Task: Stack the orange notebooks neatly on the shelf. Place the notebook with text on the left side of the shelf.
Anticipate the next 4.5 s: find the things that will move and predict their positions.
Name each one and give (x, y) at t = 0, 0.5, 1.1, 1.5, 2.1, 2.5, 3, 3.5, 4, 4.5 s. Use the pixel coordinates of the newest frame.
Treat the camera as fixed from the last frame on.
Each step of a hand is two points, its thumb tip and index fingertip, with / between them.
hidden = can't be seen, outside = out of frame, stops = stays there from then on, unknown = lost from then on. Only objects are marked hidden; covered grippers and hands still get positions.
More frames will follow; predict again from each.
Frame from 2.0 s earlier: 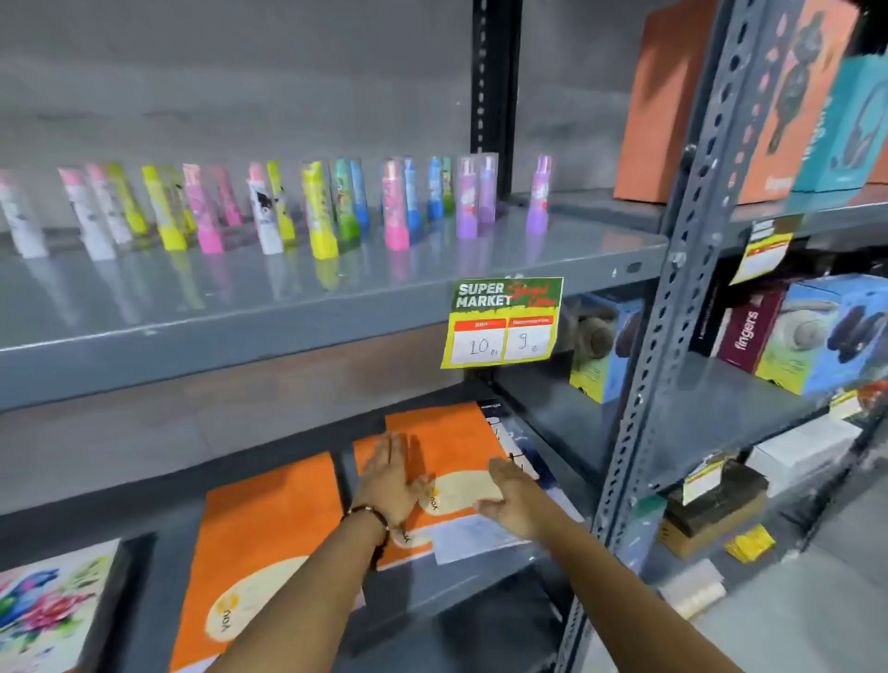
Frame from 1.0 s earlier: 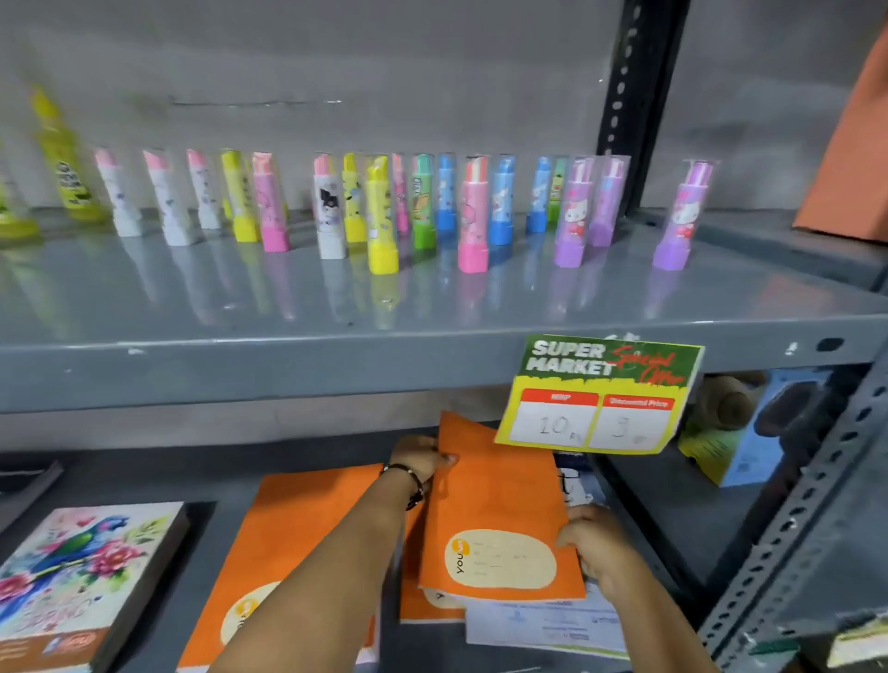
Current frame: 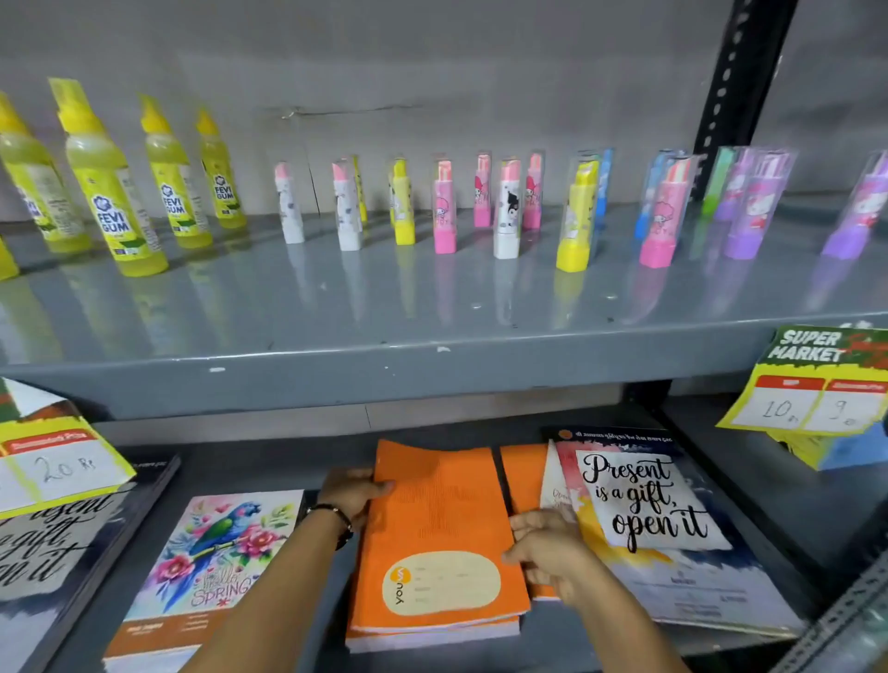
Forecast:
"Present is a gift" notebook: (655, 520) (655, 520) (649, 534) (652, 527) (640, 506) (625, 501) (545, 509) (440, 519) (116, 567) outside
left hand: (397, 486)/(392, 478) (384, 499)/(362, 468) (595, 472)/(582, 462) (598, 475)/(585, 470) (572, 459)/(578, 452) (567, 459)/(558, 444) (472, 471)/(473, 430) (370, 493)/(368, 471) (38, 542)/(32, 520) outside
right hand: (503, 563)/(502, 529) (510, 549)/(519, 525) (678, 553)/(704, 547) (700, 575)/(725, 540) (700, 552)/(710, 497) (704, 542)/(701, 498) (609, 553)/(617, 493) (494, 567)/(509, 503) (199, 585)/(215, 542) (40, 604)/(42, 569)

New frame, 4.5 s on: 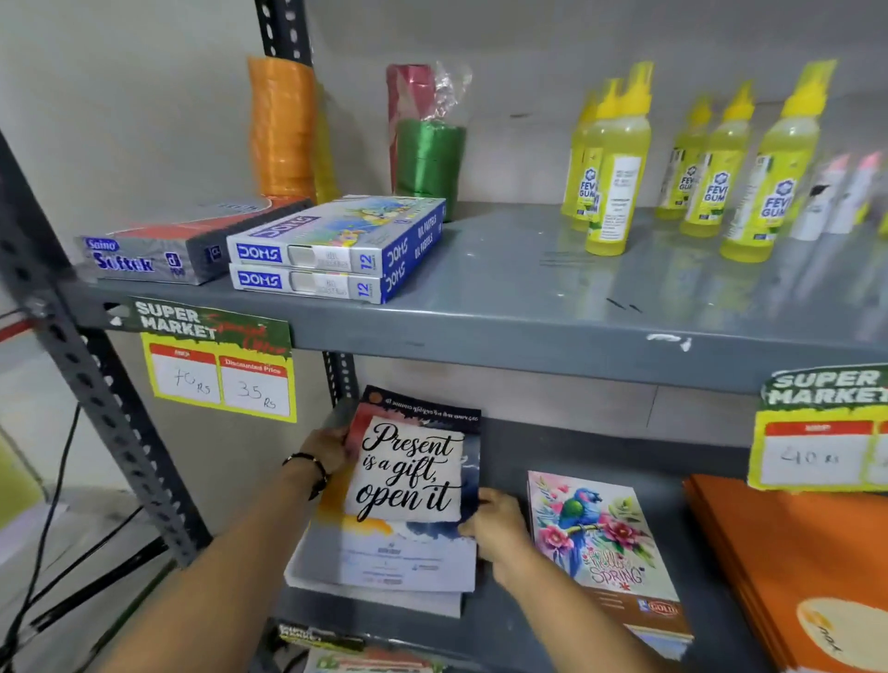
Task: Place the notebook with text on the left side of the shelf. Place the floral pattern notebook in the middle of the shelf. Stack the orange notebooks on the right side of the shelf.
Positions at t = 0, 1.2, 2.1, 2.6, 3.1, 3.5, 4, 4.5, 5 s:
flower vase notebook: outside outside outside outside (759, 516) (597, 529) (576, 543) (565, 536) (565, 536)
left hand: (348, 448)/(350, 441) (758, 473)/(771, 473) outside outside (758, 491)/(745, 464) (582, 497)/(557, 482) (558, 510)/(537, 500) (755, 466)/(726, 450) outside
right hand: (458, 538)/(454, 507) outside outside outside outside/(874, 530) (701, 584)/(683, 548) (663, 592)/(652, 554) (880, 517)/(881, 499) outside

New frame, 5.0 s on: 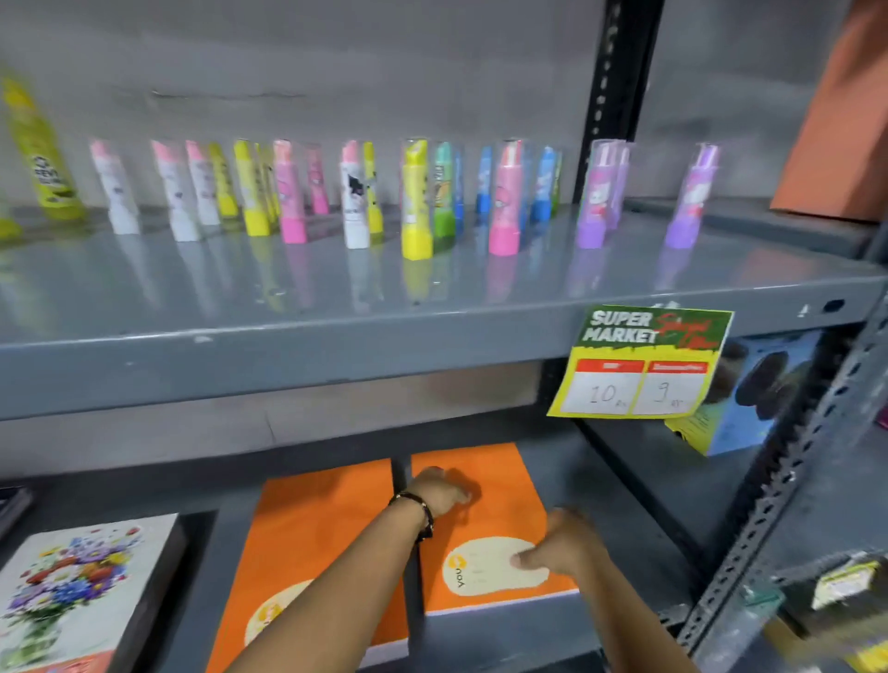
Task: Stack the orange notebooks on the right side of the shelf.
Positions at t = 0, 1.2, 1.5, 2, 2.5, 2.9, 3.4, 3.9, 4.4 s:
orange notebook: (486, 525) (465, 481) (362, 523) (321, 552) (324, 554) (324, 553) (325, 554) (324, 551) (307, 553)
left hand: (469, 494)/(448, 477) (415, 450)/(410, 421) (315, 489)/(320, 484) (276, 519)/(275, 519) (256, 522)/(245, 512) (245, 486)/(281, 497) (247, 483)/(284, 496) (278, 512)/(277, 521) (260, 670)/(237, 580)
right hand: (505, 558)/(543, 533) (503, 512)/(513, 483) (424, 549)/(418, 520) (378, 573)/(375, 552) (386, 506)/(393, 495) (380, 446)/(349, 482) (364, 444)/(342, 471) (355, 474)/(377, 485) (372, 652)/(381, 584)

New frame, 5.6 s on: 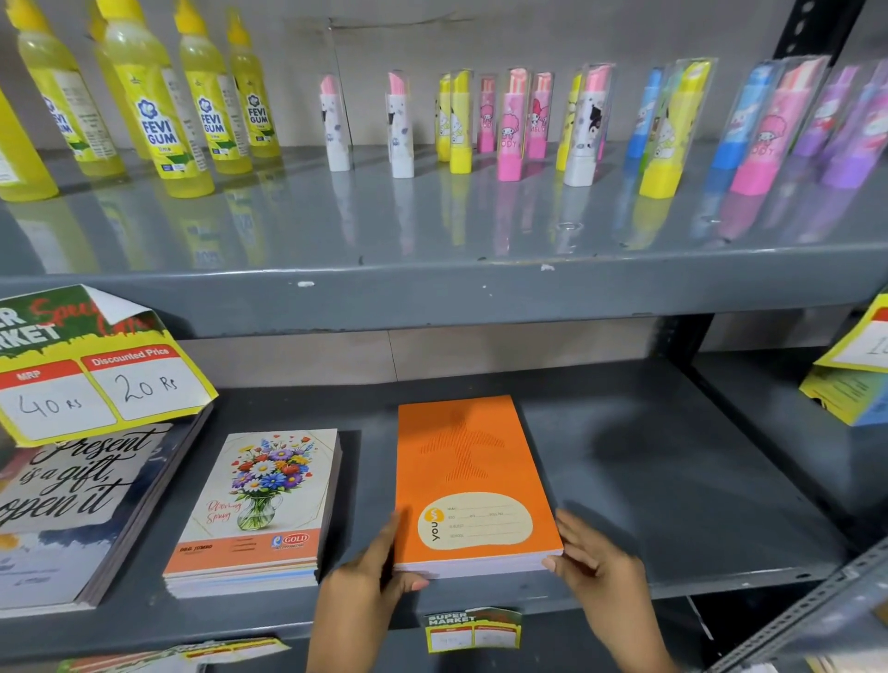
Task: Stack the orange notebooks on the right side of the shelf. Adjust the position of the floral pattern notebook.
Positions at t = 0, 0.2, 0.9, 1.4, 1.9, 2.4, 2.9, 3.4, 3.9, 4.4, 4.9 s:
orange notebook: (469, 477) (469, 478) (467, 476) (466, 474) (466, 475) (466, 474) (465, 473) (465, 470) (488, 466) stops
left hand: (429, 557)/(396, 501) (435, 557)/(396, 497) (414, 550)/(387, 495) (413, 549)/(386, 499) (427, 574)/(397, 577) (422, 579)/(407, 569) (417, 587)/(408, 579) (416, 580)/(400, 573) (215, 572)/(212, 533) (190, 586)/(183, 557) (193, 588)/(185, 526)
right hand: (548, 568)/(552, 512) (546, 578)/(547, 522) (546, 547)/(540, 519) (544, 553)/(536, 527) (545, 578)/(564, 593) (550, 568)/(570, 584) (550, 561)/(568, 583) (559, 570)/(562, 568) (327, 559)/(306, 555) (279, 570)/(287, 531) (296, 577)/(304, 519)

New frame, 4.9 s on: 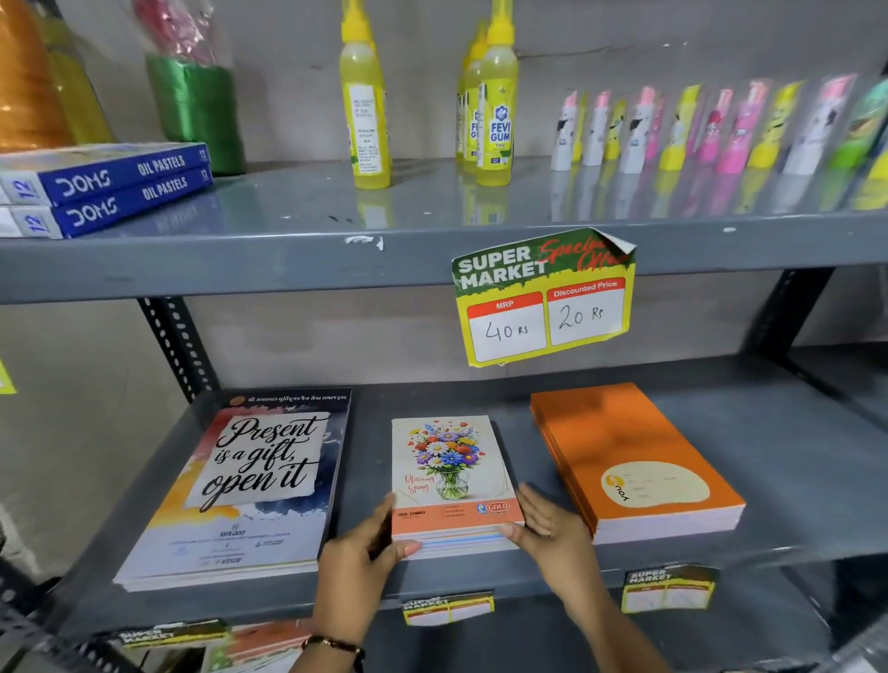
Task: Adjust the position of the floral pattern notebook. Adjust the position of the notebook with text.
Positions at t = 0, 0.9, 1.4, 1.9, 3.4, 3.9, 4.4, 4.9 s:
"Present is a gift" notebook: (250, 483) (250, 483) (250, 483) (250, 483) (267, 478) stops
left hand: (414, 548)/(396, 493) (415, 576)/(415, 532) (418, 545)/(392, 477) (410, 543)/(392, 475) (191, 576)/(157, 498) (170, 584)/(150, 533) (175, 576)/(148, 528) (170, 583)/(143, 532)
right hand: (505, 538)/(504, 486) (511, 534)/(507, 509) (499, 543)/(492, 512) (501, 535)/(490, 510) (284, 576)/(303, 503) (284, 578)/(299, 522) (284, 568)/(301, 520) (289, 562)/(301, 515)

